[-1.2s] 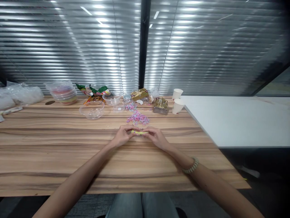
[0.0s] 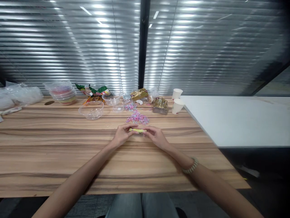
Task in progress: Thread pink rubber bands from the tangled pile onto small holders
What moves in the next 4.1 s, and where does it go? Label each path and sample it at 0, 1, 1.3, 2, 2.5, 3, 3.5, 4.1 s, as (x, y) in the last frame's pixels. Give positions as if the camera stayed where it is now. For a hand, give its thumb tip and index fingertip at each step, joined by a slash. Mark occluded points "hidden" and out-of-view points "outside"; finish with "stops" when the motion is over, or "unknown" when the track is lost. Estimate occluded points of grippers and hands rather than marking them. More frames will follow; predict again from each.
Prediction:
left hand: (137, 132)/(138, 126) (138, 133)/(138, 123) (136, 131)/(138, 125) (139, 132)/(140, 126) (138, 132)/(138, 125) (139, 132)/(139, 127) (135, 129)/(136, 125) (134, 126)/(134, 125)

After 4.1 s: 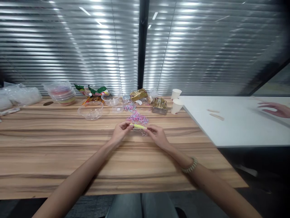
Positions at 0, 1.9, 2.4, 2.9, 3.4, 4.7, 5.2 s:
yellow-green small holder: (139, 127) (128, 128) outside hidden hidden hidden hidden
beige small holder pieces: (216, 115) hidden (177, 123) (144, 119) (143, 128) stops
left hand: (134, 126)/(134, 125) (133, 130)/(133, 120) (83, 103)/(86, 103) (131, 129)/(130, 129) (137, 129)/(137, 129) (138, 130)/(137, 133) (139, 131)/(137, 133)

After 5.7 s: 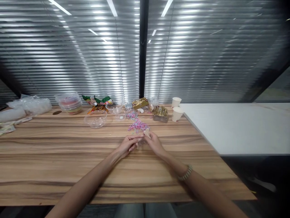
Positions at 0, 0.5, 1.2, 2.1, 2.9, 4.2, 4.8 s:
beige small holder pieces: (147, 133) (141, 135) (139, 139) (141, 135) (137, 142) (140, 140) (142, 138)
left hand: (141, 139)/(144, 138) (138, 136)/(138, 132) (139, 137)/(139, 138) (140, 137)/(142, 141) (138, 135)/(138, 140) (140, 138)/(138, 141) (139, 137)/(139, 135)
right hand: (143, 135)/(143, 137) (141, 137)/(137, 139) (139, 141)/(137, 146) (143, 137)/(140, 140) (141, 143)/(138, 147) (143, 142)/(143, 144) (142, 140)/(140, 141)

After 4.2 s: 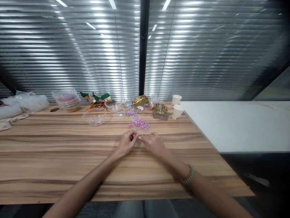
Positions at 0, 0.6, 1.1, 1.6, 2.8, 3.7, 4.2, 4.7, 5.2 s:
beige small holder pieces: (140, 137) (141, 136) (147, 133) (154, 128) (150, 132) (143, 142) (139, 135) (139, 135) (144, 131)
left hand: (140, 136)/(138, 139) (139, 135)/(139, 132) (143, 140)/(143, 138) (140, 141)/(141, 141) (142, 140)/(142, 142) (142, 143)/(144, 137) (139, 137)/(140, 130) (141, 140)/(141, 130) (141, 136)/(141, 139)
right hand: (143, 140)/(142, 141) (142, 138)/(140, 139) (147, 130)/(146, 133) (150, 128)/(151, 130) (146, 134)/(146, 136) (142, 152)/(141, 150) (142, 138)/(139, 143) (142, 137)/(142, 143) (146, 132)/(144, 136)

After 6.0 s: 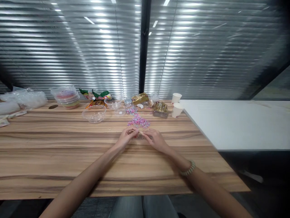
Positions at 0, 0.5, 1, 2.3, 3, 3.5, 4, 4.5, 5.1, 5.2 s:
left hand: (139, 131)/(140, 134) (141, 136)/(143, 138) (140, 132)/(142, 132) (140, 132)/(140, 134) (134, 126)/(132, 123) (141, 133)/(138, 133) (137, 129)/(135, 123) (138, 131)/(135, 119) (139, 132)/(139, 130) (137, 131)/(137, 128)
right hand: (143, 136)/(140, 138) (147, 128)/(146, 135) (144, 134)/(141, 135) (146, 129)/(144, 135) (144, 131)/(141, 134) (146, 129)/(146, 135) (142, 135)/(138, 136) (144, 132)/(139, 134) (142, 135)/(140, 130) (144, 132)/(143, 127)

